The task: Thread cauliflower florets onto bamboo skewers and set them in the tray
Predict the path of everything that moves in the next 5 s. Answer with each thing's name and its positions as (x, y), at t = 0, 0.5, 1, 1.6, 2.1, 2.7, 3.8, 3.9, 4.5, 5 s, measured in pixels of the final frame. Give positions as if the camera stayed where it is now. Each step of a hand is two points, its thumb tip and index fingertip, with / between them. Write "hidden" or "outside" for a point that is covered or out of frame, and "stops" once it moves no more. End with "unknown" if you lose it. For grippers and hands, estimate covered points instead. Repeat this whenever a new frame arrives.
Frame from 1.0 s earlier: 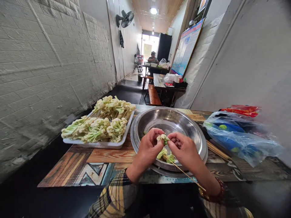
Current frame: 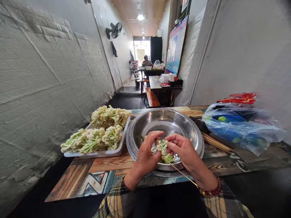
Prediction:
bamboo skewer with cauliflower: (169, 160) (170, 159) (170, 160) (167, 161) (163, 137) (168, 142) (168, 149) (169, 150) (167, 150) (163, 151)
green-stemmed cauliflower floret: (162, 145) (164, 140) (163, 142) (156, 138) (151, 138) (152, 132) (163, 143) (164, 143) (157, 140) (156, 136)
left hand: (159, 151)/(164, 135) (162, 142)/(165, 137) (161, 141)/(163, 139) (155, 138)/(155, 134) (148, 137)/(150, 133) (150, 131)/(151, 129) (163, 143)/(163, 138) (164, 142)/(161, 139) (157, 137)/(155, 134) (153, 136)/(149, 136)
right hand: (166, 142)/(165, 141) (168, 140)/(167, 138) (168, 141)/(166, 139) (163, 145)/(164, 151) (167, 148)/(166, 145) (172, 151)/(171, 150) (173, 154)/(169, 156) (173, 154)/(169, 156) (173, 157)/(170, 159) (169, 157)/(166, 159)

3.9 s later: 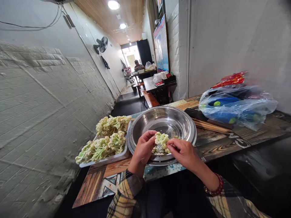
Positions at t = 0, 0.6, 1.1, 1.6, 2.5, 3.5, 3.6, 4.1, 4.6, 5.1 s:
green-stemmed cauliflower floret: (158, 137) (153, 136) (151, 133) (148, 133) (149, 134) (147, 133) (148, 134) (146, 134) (148, 137) (149, 136)
left hand: (157, 137)/(156, 135) (152, 133)/(150, 132) (148, 134)/(146, 134) (145, 134)/(143, 135) (148, 136)/(146, 138) (147, 136)/(150, 142) (148, 136)/(149, 143) (146, 137)/(148, 142) (148, 139)/(148, 145) (150, 139)/(149, 145)

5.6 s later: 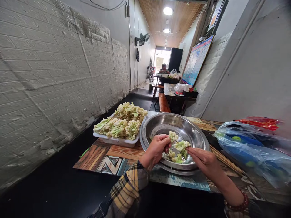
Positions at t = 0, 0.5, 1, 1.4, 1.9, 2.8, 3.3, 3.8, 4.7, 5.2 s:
bamboo skewer with cauliflower: (183, 146) (182, 147) (182, 148) (183, 149) (184, 150) (183, 142) (180, 142) (183, 143) (185, 145) (191, 140)
green-stemmed cauliflower floret: (173, 137) (173, 137) (173, 138) (175, 139) (176, 140) (179, 134) (178, 131) (180, 133) (183, 137) (189, 133)
left hand: (174, 140)/(170, 145) (172, 140)/(173, 144) (172, 139)/(173, 144) (173, 140)/(174, 143) (173, 142)/(174, 146) (170, 130)/(174, 133) (179, 126)/(178, 133) unknown
right hand: (192, 154)/(184, 151) (189, 156)/(183, 151) (190, 157)/(183, 153) (192, 158)/(184, 155) (192, 158)/(185, 156) (187, 149)/(180, 150) (182, 151)/(177, 156) (185, 151)/(178, 153) (186, 152)/(180, 153) (194, 146)/(188, 146)

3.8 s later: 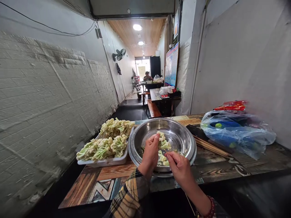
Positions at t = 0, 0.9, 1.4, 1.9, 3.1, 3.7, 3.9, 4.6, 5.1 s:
bamboo skewer with cauliflower: (165, 147) (168, 148) (173, 141) (175, 141) (165, 151) stops
green-stemmed cauliflower floret: (159, 139) (163, 142) (170, 135) (173, 135) (162, 145) stops
right hand: (168, 155)/(164, 158) (169, 154)/(165, 158) (176, 146)/(173, 148) (179, 147)/(175, 150) (169, 155)/(168, 162) stops

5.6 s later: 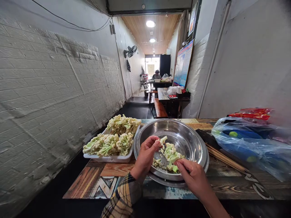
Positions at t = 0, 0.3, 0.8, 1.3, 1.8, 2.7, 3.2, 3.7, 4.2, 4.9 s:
left hand: (160, 141)/(160, 141) (162, 142)/(162, 142) (165, 145)/(165, 146) (160, 141)/(165, 140) (160, 143)/(161, 145) (161, 145)/(164, 138) (160, 141)/(162, 141) (160, 142)/(161, 144) (162, 143)/(161, 146) (163, 145)/(162, 147)
right hand: (177, 162)/(175, 169) (178, 162)/(176, 171) (179, 162)/(177, 171) (177, 162)/(175, 168) (172, 166)/(170, 169) (175, 168)/(174, 170) (173, 164)/(170, 166) stops

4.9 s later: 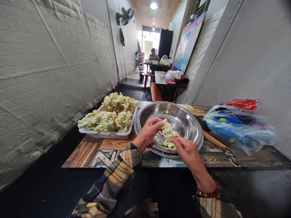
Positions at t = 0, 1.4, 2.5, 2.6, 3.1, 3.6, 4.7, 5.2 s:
bamboo skewer with cauliflower: (170, 135) (174, 130) (178, 130) (178, 130) (176, 132) (177, 132) stops
green-stemmed cauliflower floret: (167, 128) (170, 123) (175, 123) (176, 122) (173, 125) (175, 125) stops
small cauliflower floret: (164, 123) (166, 120) (172, 119) (172, 118) (169, 119) (171, 119) (172, 120) (175, 121)
left hand: (165, 123)/(163, 125) (172, 127)/(170, 119) (179, 128)/(177, 125) (179, 129)/(177, 125) (175, 122)/(171, 117) (177, 123)/(172, 117) (173, 120)/(172, 122) (176, 122)/(172, 125)
right hand: (174, 140)/(169, 143) (177, 136)/(171, 138) (180, 136)/(174, 138) (180, 136)/(174, 138) (178, 138)/(173, 140) (179, 139)/(174, 140) (180, 139)/(174, 141) (180, 139)/(175, 143)

